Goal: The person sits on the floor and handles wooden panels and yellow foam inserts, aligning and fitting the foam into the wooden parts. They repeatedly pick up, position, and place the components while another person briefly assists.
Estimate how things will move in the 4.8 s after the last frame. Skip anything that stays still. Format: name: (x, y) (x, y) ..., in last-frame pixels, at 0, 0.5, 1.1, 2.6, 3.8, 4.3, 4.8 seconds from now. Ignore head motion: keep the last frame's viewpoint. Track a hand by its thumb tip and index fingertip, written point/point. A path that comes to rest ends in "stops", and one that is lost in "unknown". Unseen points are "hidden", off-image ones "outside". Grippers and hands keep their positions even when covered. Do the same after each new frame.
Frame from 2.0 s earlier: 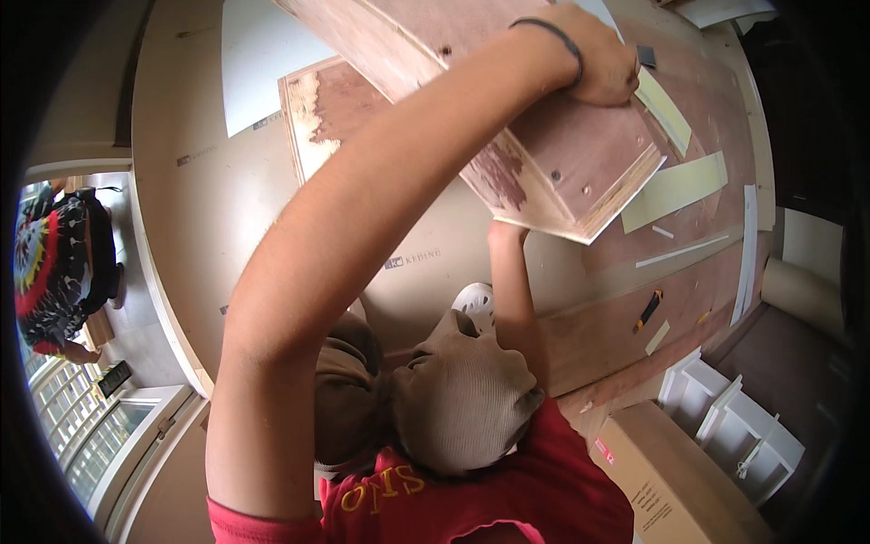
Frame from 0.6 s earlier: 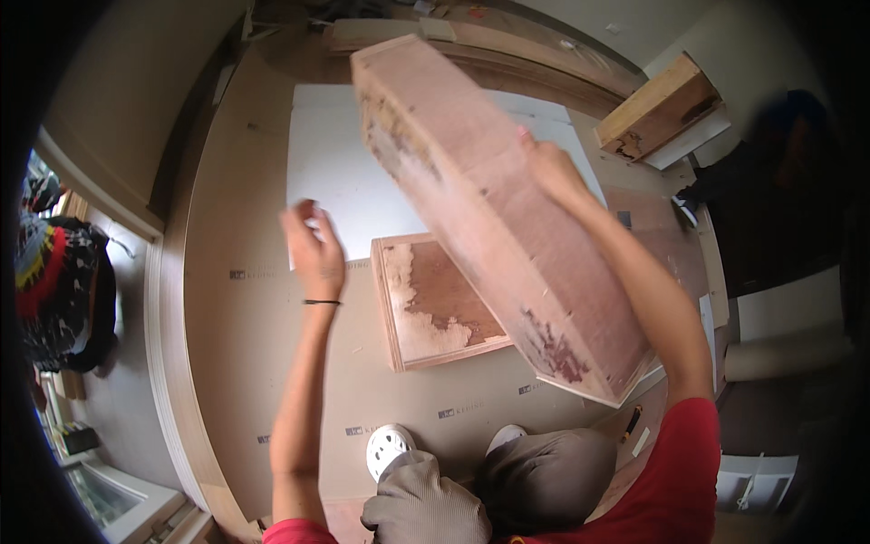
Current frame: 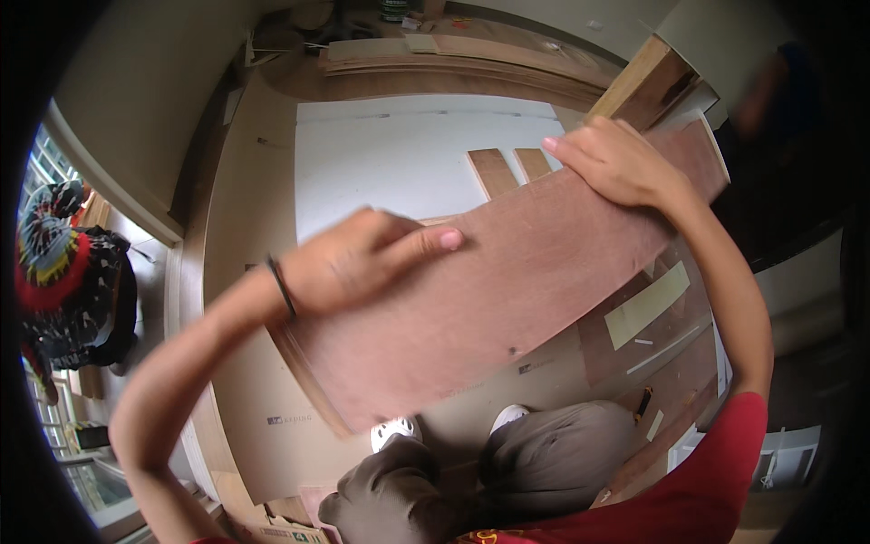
long plywood drawer box: (503, 279) (512, 249) (493, 260) (515, 256) (469, 248) (479, 240) (485, 244)
left hand: (462, 238)/(425, 256) (488, 244)/(481, 281) (463, 247)/(466, 278) (469, 388)/(478, 369) (320, 378)/(329, 369) (321, 408)/(325, 402) (321, 443)/(323, 434)
right hand: (551, 143)/(585, 166) (505, 151)/(520, 158) (479, 171)/(493, 175) (543, 412)/(543, 405) (594, 333)/(594, 332) (600, 250)/(595, 250) (602, 237)/(597, 237)

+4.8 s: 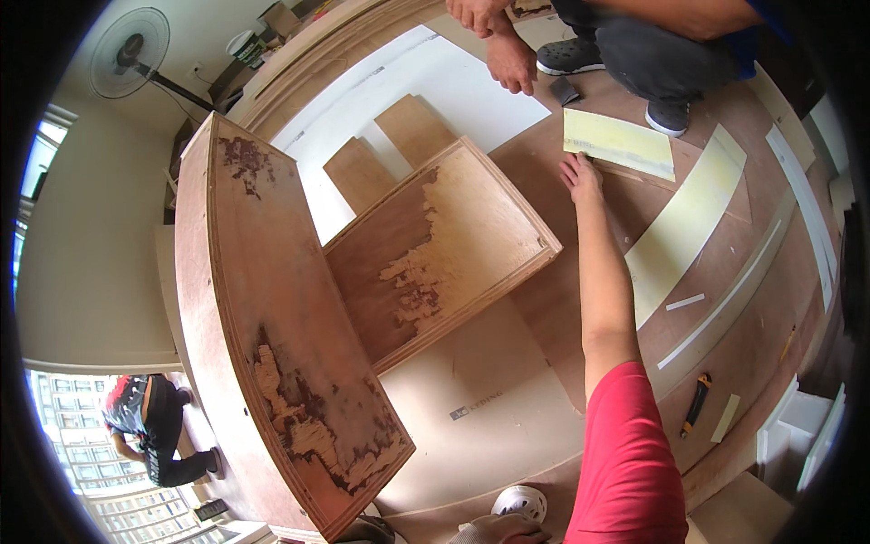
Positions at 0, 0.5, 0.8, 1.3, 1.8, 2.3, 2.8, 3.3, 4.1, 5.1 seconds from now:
short yellow glue-coated sheet: (618, 143) (619, 167) (617, 213) (575, 279) hidden (549, 386) (507, 490) (458, 507) (455, 522) (426, 516)
left hand: (301, 492)/(307, 483) (303, 494)/(307, 484) (329, 470)/(331, 463) (339, 462)/(337, 446) (331, 471)/(327, 454) (318, 473)/(317, 463) (439, 503)/(427, 484) (420, 501)/(411, 498) (413, 508)/(417, 506) (377, 526)/(370, 528)
right hand: (579, 149)/(574, 150) (596, 188)/(595, 188) (613, 241)/(612, 243) (611, 330)/(600, 328) unknown

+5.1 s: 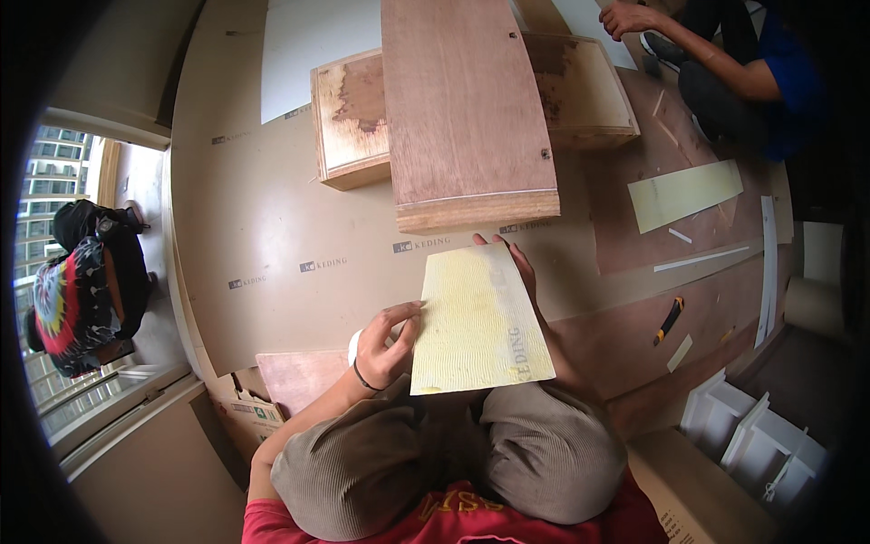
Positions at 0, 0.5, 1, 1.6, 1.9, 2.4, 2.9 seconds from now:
short yellow glue-coated sheet: (477, 320) (474, 313) (476, 316) (485, 325) (480, 320) (479, 316) (485, 303)
left hand: (412, 328)/(415, 322) (405, 320)/(410, 311) (406, 321)/(412, 312) (421, 326)/(416, 322) (414, 316)/(416, 312) (411, 311)/(409, 302) (405, 298)/(411, 287)
right hand: (510, 246)/(491, 240) (505, 238)/(479, 223) (503, 234)/(476, 223) (509, 241)/(483, 231) (507, 232)/(478, 225) (510, 230)/(480, 225) (517, 234)/(491, 226)

